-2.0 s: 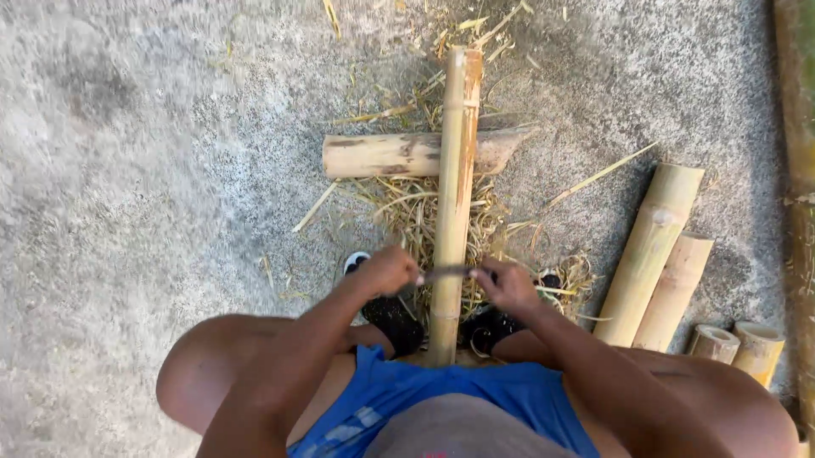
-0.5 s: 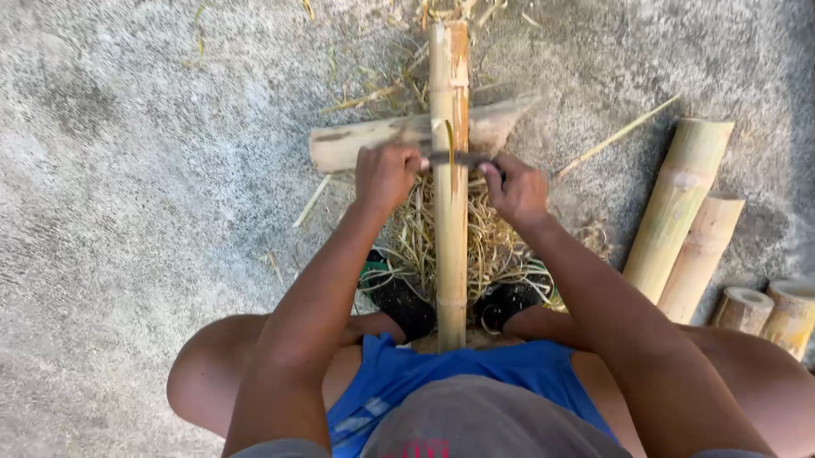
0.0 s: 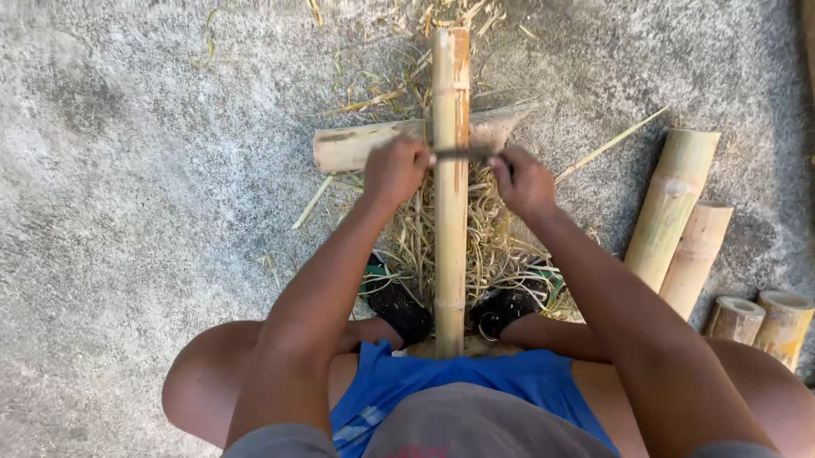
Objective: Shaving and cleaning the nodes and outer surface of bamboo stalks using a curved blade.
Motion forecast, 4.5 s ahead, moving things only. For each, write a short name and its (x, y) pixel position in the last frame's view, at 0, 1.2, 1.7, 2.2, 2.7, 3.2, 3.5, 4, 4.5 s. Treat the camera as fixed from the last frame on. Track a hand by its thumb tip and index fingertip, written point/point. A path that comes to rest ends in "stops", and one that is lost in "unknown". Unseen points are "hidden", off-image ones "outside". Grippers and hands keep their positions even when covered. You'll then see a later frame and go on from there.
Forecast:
curved metal blade with dark handle: (472, 154) (459, 117) (473, 224) (474, 57) (454, 30) (454, 23) (459, 112) (462, 223) (457, 30)
long slim shaved bamboo stalk: (451, 192) (451, 192) (451, 192) (443, 194) (447, 170) stops
left hand: (429, 156)/(423, 161) (418, 113)/(411, 123) (429, 226)/(425, 230) (464, 229)/(433, 204) (407, 38)/(402, 25) (411, 29)/(409, 32) (417, 112)/(418, 119) (423, 234)/(421, 239) (411, 29)/(408, 42)
right hand: (493, 159)/(496, 164) (478, 119)/(482, 131) (497, 227)/(498, 231) (506, 79)/(505, 96) (475, 35)/(485, 49) (473, 25)/(484, 42) (481, 116)/(484, 126) (485, 222)/(491, 225) (480, 38)/(483, 56)

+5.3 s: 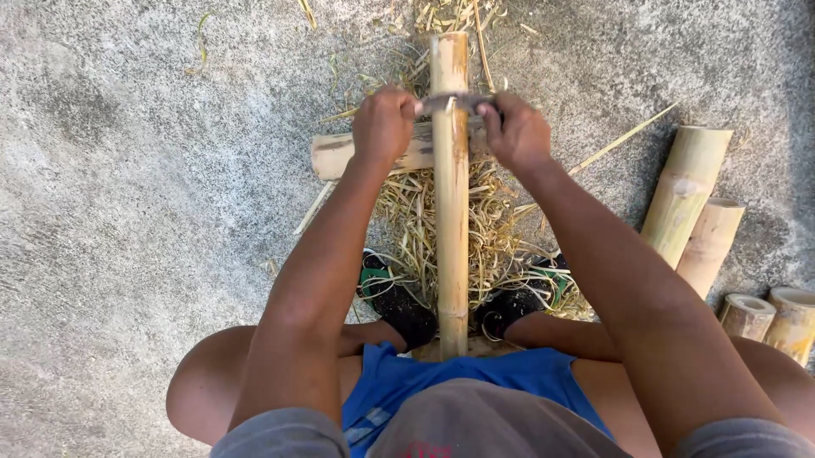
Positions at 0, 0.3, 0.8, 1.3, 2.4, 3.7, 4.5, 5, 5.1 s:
curved metal blade with dark handle: (463, 100) (459, 233) (476, 79) (474, 72) (482, 39) (480, 72) (489, 60) outside (480, 53)
left hand: (412, 95)/(413, 100) (420, 238)/(415, 242) (420, 84)/(421, 94) (429, 66)/(420, 73) (431, 44)/(424, 51) (476, 147)/(416, 127) (483, 157)/(434, 138) stops
right hand: (481, 101)/(489, 113) (477, 241)/(487, 243) (499, 90)/(502, 95) (492, 86)/(500, 98) (502, 41)/(516, 54) (520, 79)/(532, 82) (529, 34)/(547, 36) outside (523, 21)/(529, 41)

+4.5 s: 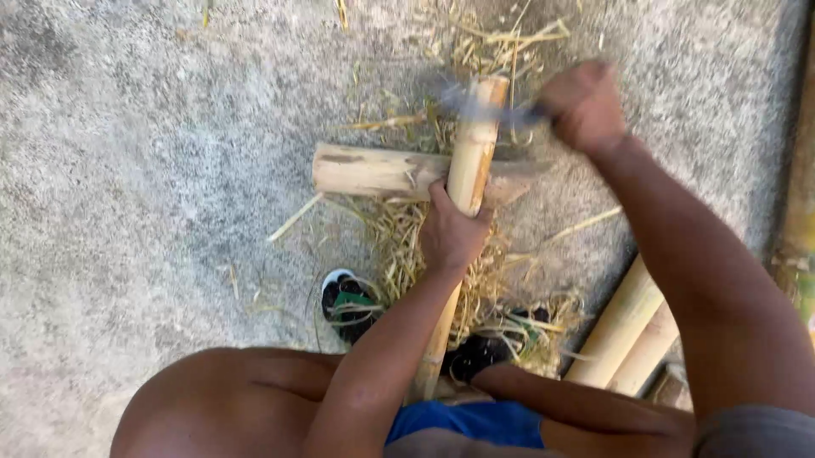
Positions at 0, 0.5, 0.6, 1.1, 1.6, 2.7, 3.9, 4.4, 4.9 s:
curved metal blade with dark handle: (499, 114) (574, 41) (500, 111) (487, 146) (514, 120) (517, 130) (512, 108) (624, 29) (512, 55)
left hand: (487, 211)/(441, 181) (483, 209)/(439, 182) (484, 210)/(441, 183) (481, 219)/(438, 189) (481, 218)/(436, 187) (482, 216)/(437, 183) (481, 218)/(437, 192) (478, 217)/(439, 197) (479, 135)/(441, 122)
right hand: (541, 103)/(557, 109) (616, 50)/(601, 63) (547, 95)/(548, 114) (554, 108)/(562, 119) (565, 91)/(563, 109) (581, 107)/(579, 119) (567, 77)/(564, 97) (639, 46)/(636, 50) (552, 74)/(545, 100)

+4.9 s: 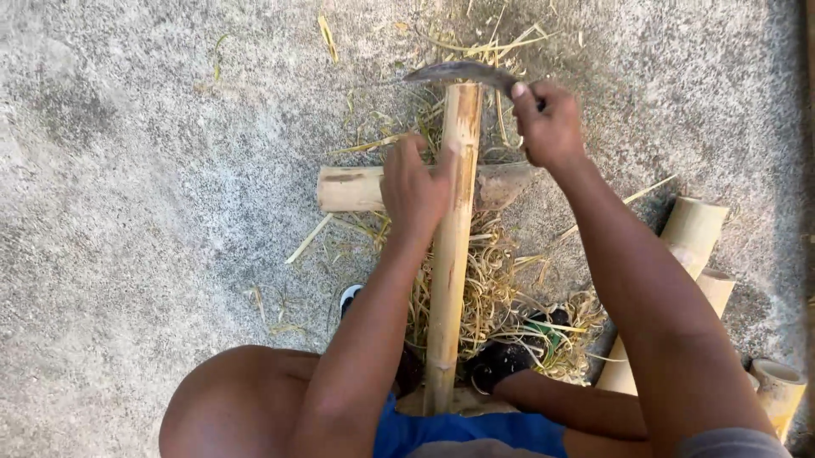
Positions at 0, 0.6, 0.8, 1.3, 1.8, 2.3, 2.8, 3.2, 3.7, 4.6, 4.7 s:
curved metal blade with dark handle: (479, 73) (473, 76) (471, 72) (466, 151) (480, 128) (467, 70) (460, 136) (464, 140) (460, 72) (462, 210) (464, 156)
left hand: (457, 149)/(422, 141) (433, 76)/(427, 75) (432, 76)/(427, 74) (428, 149)/(419, 158) (436, 129)/(431, 133) (431, 63)/(422, 67) (418, 127)/(416, 137) (421, 136)/(415, 141) (422, 67)/(414, 69) (412, 213)/(410, 221) (422, 157)/(418, 164)
right hand: (518, 84)/(517, 109) (495, 80)/(502, 104) (494, 82)/(501, 102) (488, 161)/(490, 176) (501, 147)/(504, 161) (490, 85)/(499, 115) (486, 147)/(486, 165) (488, 151)/(491, 173) (483, 85)/(491, 113) (489, 210)/(487, 221) (494, 162)/(495, 179)

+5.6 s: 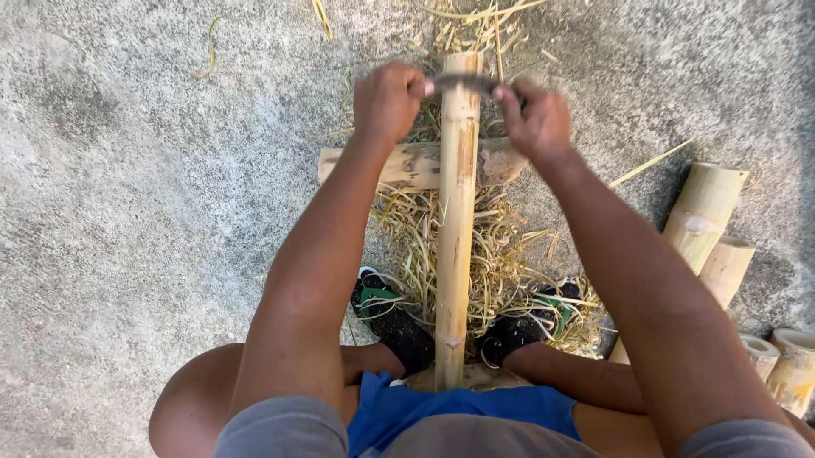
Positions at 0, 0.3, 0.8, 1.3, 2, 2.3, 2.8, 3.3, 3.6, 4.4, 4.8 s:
curved metal blade with dark handle: (472, 83) (475, 122) (459, 286) (466, 152) (471, 147) (472, 59) (462, 190) (477, 147) (471, 106) (473, 66) (471, 115)
left hand: (428, 82)/(420, 91) (432, 123)/(420, 133) (423, 298)/(417, 301) (426, 155)/(418, 161) (429, 151)/(425, 158) (430, 58)/(419, 66) (416, 189)/(408, 196) (430, 151)/(428, 158) (418, 111)/(422, 119) (429, 65)/(422, 72) (423, 116)/(419, 123)
right hand: (497, 87)/(502, 107) (495, 134)/(499, 142) (481, 287)/(492, 293) (493, 159)/(509, 174) (497, 152)/(502, 164) (498, 65)/(504, 87) (486, 196)/(483, 195) (503, 149)/(516, 164) (493, 113)/(505, 124) (498, 71)/(504, 91) (496, 123)/(496, 138)

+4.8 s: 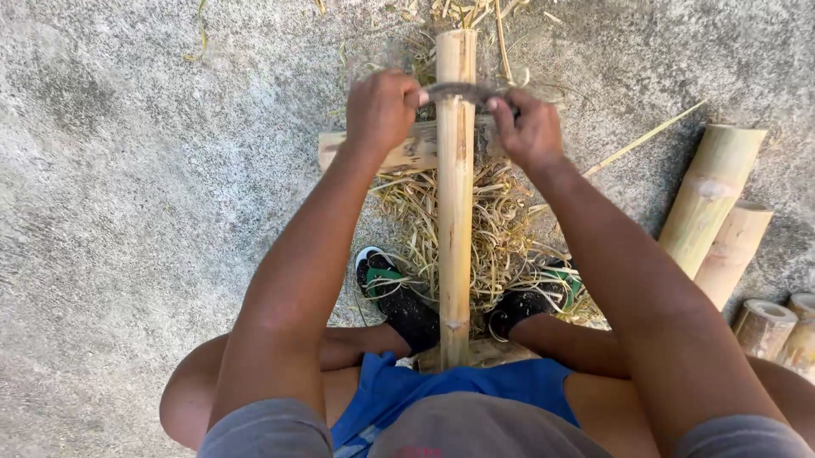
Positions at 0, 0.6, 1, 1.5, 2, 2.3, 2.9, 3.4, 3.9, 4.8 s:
curved metal blade with dark handle: (469, 92) (476, 134) (478, 35) (460, 260) (474, 70) (469, 99) (474, 146) (473, 95) (474, 195) (466, 241)
left hand: (420, 95)/(415, 103) (433, 144)/(425, 150) (430, 37)/(420, 44) (415, 263)/(416, 269) (429, 73)/(419, 80) (426, 102)/(417, 113) (426, 150)/(419, 153) (423, 95)/(415, 107) (432, 205)/(427, 215) (432, 258)/(425, 260)
right hand: (494, 98)/(496, 115) (504, 138)/(507, 151) (501, 46)/(508, 62) (483, 255)/(493, 260) (498, 76)/(506, 93) (498, 106)/(498, 121) (501, 151)/(507, 154) (497, 96)/(503, 111) (504, 195)/(504, 200) (487, 254)/(493, 247)

